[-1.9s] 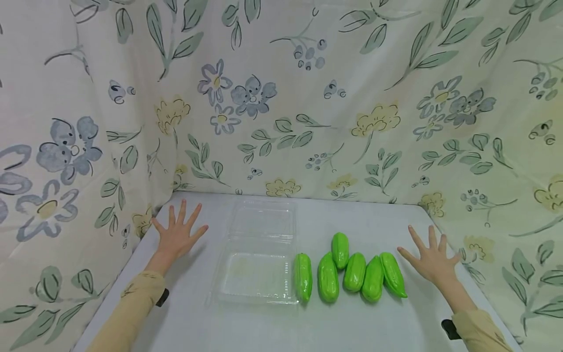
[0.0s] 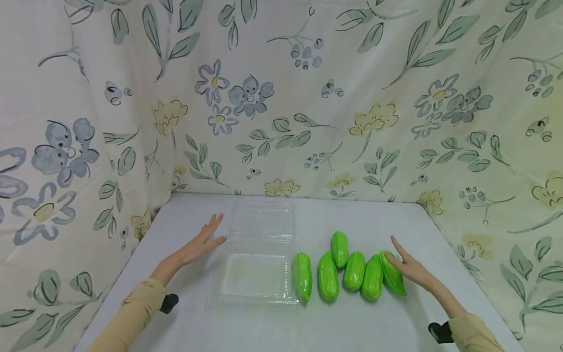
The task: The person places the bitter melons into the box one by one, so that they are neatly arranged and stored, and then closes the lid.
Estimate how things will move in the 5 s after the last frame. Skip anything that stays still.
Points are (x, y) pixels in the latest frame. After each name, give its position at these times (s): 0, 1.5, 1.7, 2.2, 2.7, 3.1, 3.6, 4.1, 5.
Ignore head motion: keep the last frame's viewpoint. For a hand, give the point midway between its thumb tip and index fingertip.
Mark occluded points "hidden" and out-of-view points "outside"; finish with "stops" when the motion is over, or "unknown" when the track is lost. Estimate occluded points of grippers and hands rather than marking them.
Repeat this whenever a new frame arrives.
green bitter melon: (392, 273) (392, 273) (392, 273) (392, 272) (392, 272) (394, 273) (396, 267) (395, 261) (379, 252)
left hand: (221, 226) (233, 238) stops
right hand: (391, 247) (388, 256) (388, 256) (388, 257) (390, 257) (394, 258) (398, 252) (397, 247) (384, 237)

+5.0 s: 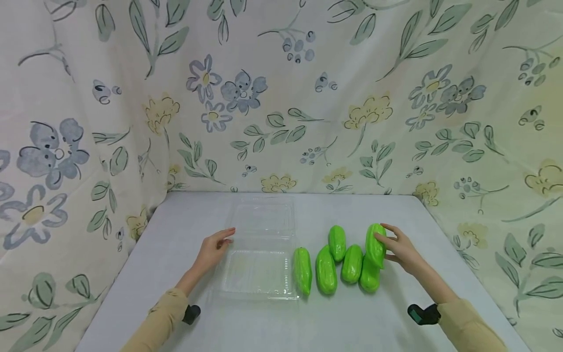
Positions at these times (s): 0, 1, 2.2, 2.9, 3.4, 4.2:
green bitter melon: (376, 245) (346, 244) (299, 248) (272, 255) (256, 263) (237, 267)
right hand: (380, 230) (348, 227) (300, 231) (273, 240) (257, 248) (238, 252)

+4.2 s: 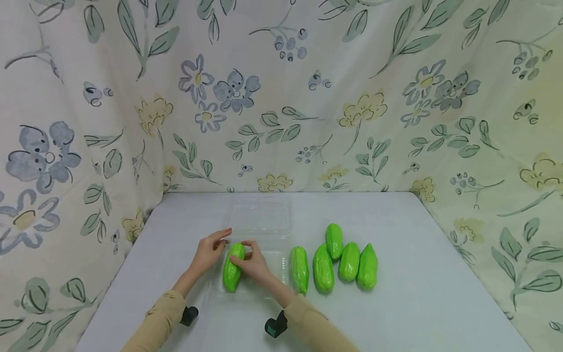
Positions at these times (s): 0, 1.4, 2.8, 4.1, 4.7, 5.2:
right hand: (234, 252) (230, 255) (234, 253) (256, 247) (291, 233) (335, 224)

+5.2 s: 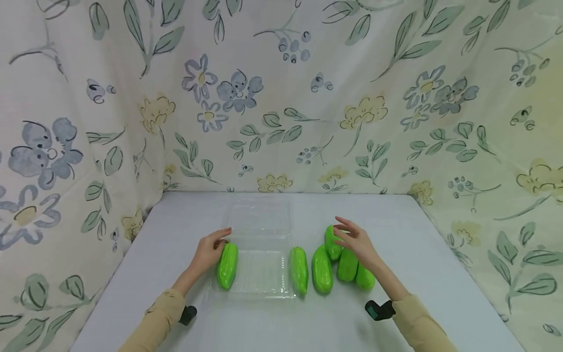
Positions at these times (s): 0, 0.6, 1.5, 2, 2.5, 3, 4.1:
right hand: (336, 225) (366, 228) (368, 248) (365, 256) stops

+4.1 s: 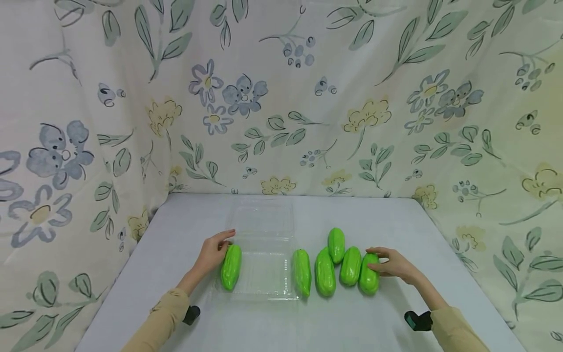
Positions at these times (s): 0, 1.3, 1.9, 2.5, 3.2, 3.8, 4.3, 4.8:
green bitter melon: (369, 273) (368, 262) (366, 254) (354, 251) (338, 249) (325, 249) (313, 249) (304, 249)
right hand: (368, 261) (368, 250) (367, 243) (358, 239) (343, 238) (329, 237) (318, 237) (307, 237)

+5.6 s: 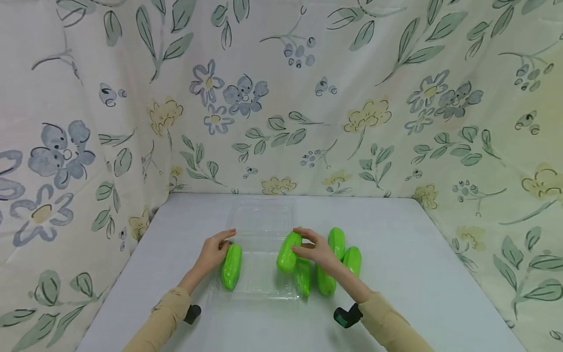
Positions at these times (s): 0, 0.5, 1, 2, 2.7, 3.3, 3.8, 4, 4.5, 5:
green bitter melon: (289, 251) (275, 255) (264, 260) (253, 268) (249, 270) stops
right hand: (292, 241) (277, 243) (266, 248) (254, 254) (250, 257) stops

